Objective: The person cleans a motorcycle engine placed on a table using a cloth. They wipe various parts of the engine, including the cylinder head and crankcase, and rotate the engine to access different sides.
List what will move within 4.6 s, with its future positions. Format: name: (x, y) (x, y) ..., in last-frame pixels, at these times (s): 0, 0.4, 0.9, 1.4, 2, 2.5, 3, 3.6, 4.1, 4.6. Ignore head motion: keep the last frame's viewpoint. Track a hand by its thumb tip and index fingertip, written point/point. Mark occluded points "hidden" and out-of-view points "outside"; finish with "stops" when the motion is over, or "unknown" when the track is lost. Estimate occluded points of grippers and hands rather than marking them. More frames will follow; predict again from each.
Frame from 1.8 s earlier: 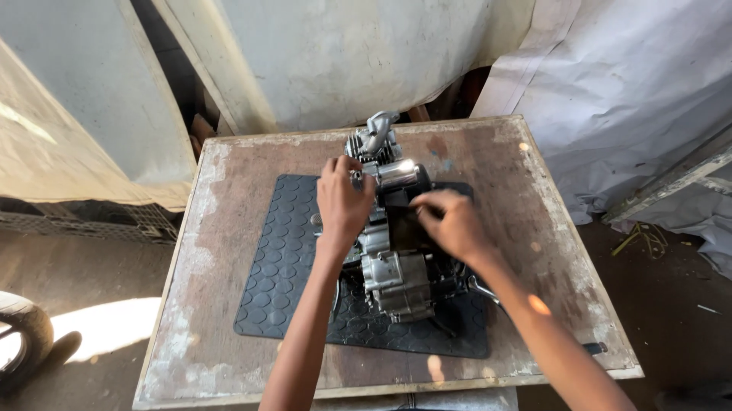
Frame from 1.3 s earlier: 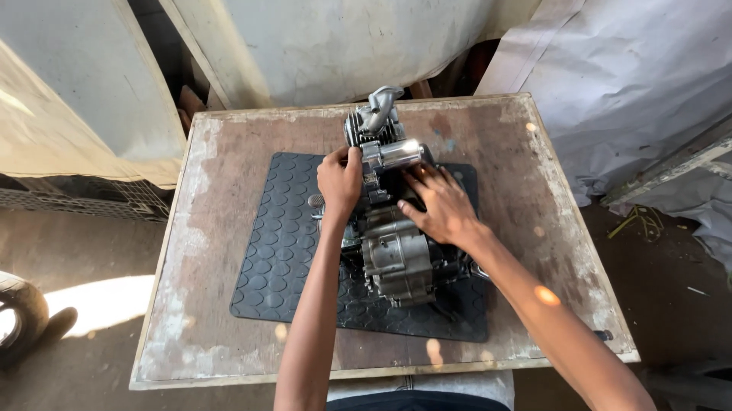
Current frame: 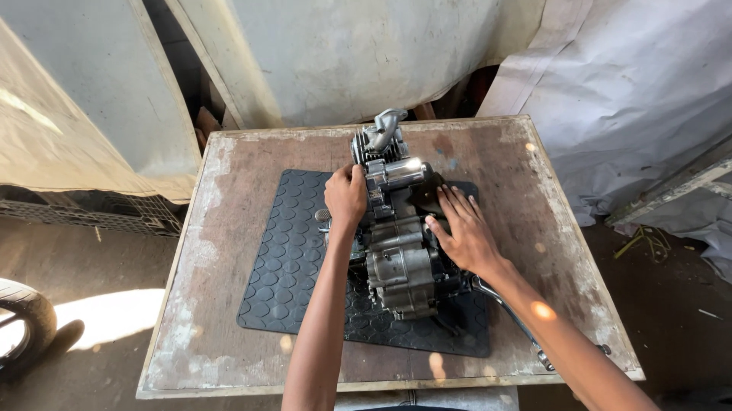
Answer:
left hand: (357, 167)/(364, 177) (358, 168)/(362, 180) (341, 172)/(357, 184) (343, 177)/(355, 188) (344, 177)/(355, 189) (344, 178)/(356, 190) (345, 179)/(355, 190) (347, 181)/(353, 193) (349, 179)/(355, 192) (348, 181)/(356, 187)
right hand: (428, 220)/(438, 190) (431, 223)/(440, 188) (442, 209)/(452, 182) (430, 208)/(434, 183) (440, 204)/(444, 185) (433, 216)/(437, 191) (441, 207)/(436, 196) (443, 199)/(437, 180) (438, 217)/(433, 209) (430, 213)/(433, 187)

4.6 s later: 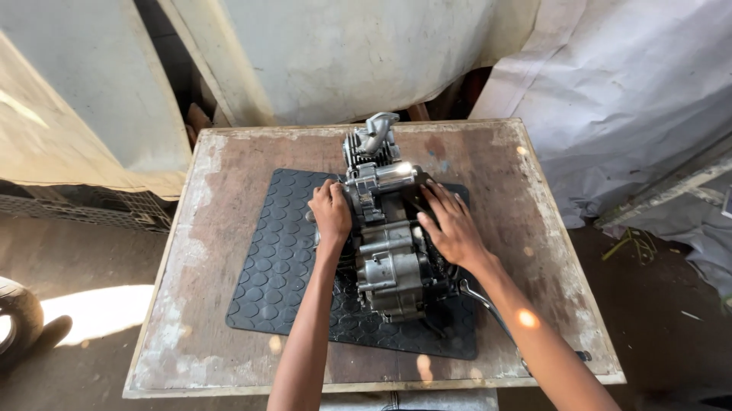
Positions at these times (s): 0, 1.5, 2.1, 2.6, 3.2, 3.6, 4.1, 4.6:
dark olive cloth: (421, 198) (430, 192) (401, 220) (392, 224) (429, 198) (430, 196) (431, 197) (426, 193)
left hand: (336, 184)/(345, 190) (329, 184)/(322, 156) (330, 183)/(346, 173) (332, 184)/(346, 181) (332, 187)/(345, 184) (333, 186)/(344, 185) (332, 183)/(345, 186) (333, 187)/(345, 196)
right hand: (419, 216)/(422, 190) (437, 206)/(439, 191) (406, 232)/(398, 221) (396, 239)/(388, 230) (434, 209)/(432, 199) (432, 209)/(429, 194) (430, 211)/(433, 195) (404, 215)/(431, 191)

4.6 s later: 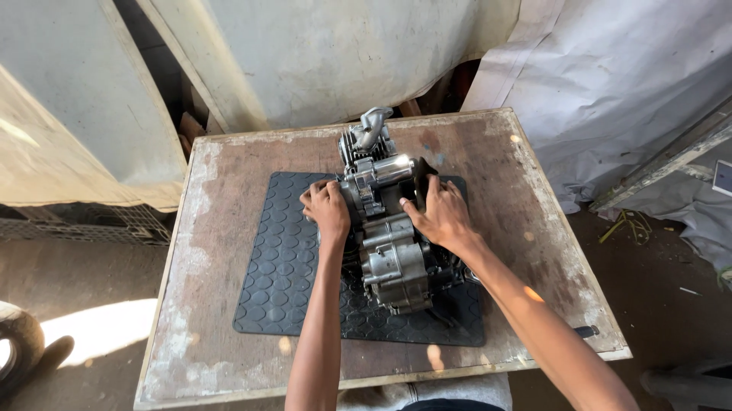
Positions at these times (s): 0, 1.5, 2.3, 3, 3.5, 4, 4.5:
dark olive cloth: (423, 183) (426, 183) (394, 181) (396, 194) (395, 194) (405, 199) (405, 200)
left hand: (332, 182)/(344, 190) (331, 181)/(340, 186) (322, 171)/(337, 172) (328, 179)/(341, 188) (335, 181)/(344, 178) (335, 180)/(347, 173) (337, 180)/(343, 166)
right hand: (403, 205)/(428, 181) (422, 185)/(434, 200) (387, 204)/(390, 180) (392, 221)/(393, 190) (389, 221)/(389, 205) (390, 223)/(386, 210) (398, 229)/(393, 215)

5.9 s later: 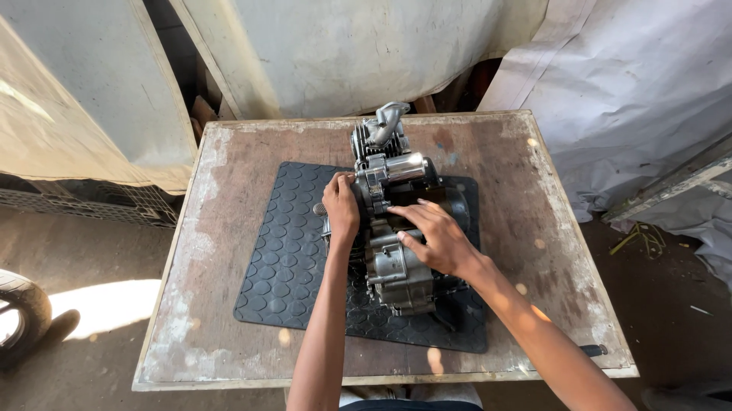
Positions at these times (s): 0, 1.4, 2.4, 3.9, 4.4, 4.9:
dark olive cloth: (412, 208) (418, 203) (411, 201) (412, 203) (426, 197) (429, 198)
right hand: (399, 233)/(388, 210) (407, 228)/(409, 205) (400, 222)/(402, 203) (391, 224)/(391, 202) (419, 208)/(424, 190) (406, 215)/(418, 194)

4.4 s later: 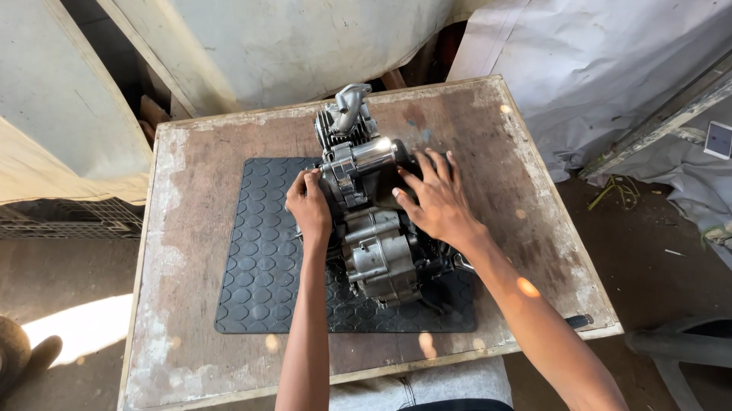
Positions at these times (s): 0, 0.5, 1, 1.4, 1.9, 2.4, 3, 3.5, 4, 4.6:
dark olive cloth: (403, 180) (406, 182) (437, 182) (428, 186) (394, 202) (402, 203) (405, 206) (393, 209) (372, 223) (405, 204)
right hand: (397, 193)/(400, 173) (383, 203)/(394, 178) (408, 176)/(425, 178) (429, 179)/(433, 173) (380, 217)/(376, 207) (393, 208)/(385, 203) (362, 253)/(363, 222) (396, 235)/(387, 209) (361, 231)/(352, 222) (398, 219)/(391, 214)

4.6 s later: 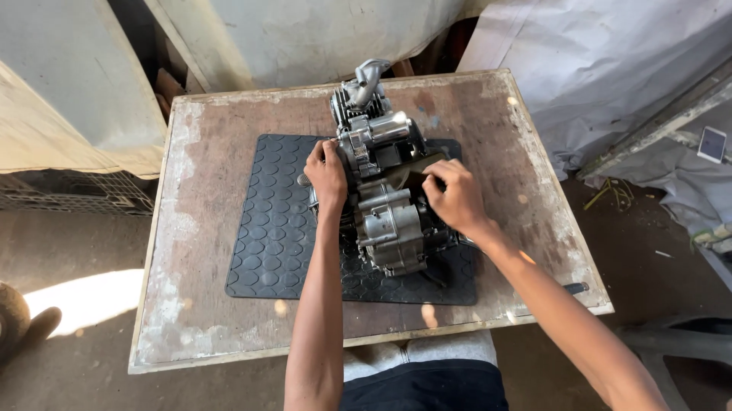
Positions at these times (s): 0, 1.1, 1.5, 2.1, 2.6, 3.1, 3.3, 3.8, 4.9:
dark olive cloth: (414, 175) (410, 185) (400, 189) (406, 185) (421, 183) (427, 216) (413, 174) (416, 182) (429, 164)
silver and black motorcycle engine: (383, 178) (390, 174) (393, 171) (397, 175) (399, 176) (396, 171) (396, 171) (396, 171) (390, 160)
left hand: (329, 140)/(338, 144) (333, 137)/(343, 145) (333, 137)/(342, 143) (333, 137)/(344, 143) (358, 198)/(333, 172) (393, 164)/(372, 140) (383, 147)/(395, 146) (397, 172)/(389, 154) (368, 123)/(370, 109)
right hand: (407, 189)/(401, 185) (408, 199)/(402, 193) (385, 199)/(375, 196) (376, 220)/(369, 197) (416, 194)/(409, 184) (429, 201)/(415, 194) (414, 155)/(406, 144) (406, 168)/(401, 152) (423, 172)/(427, 141)

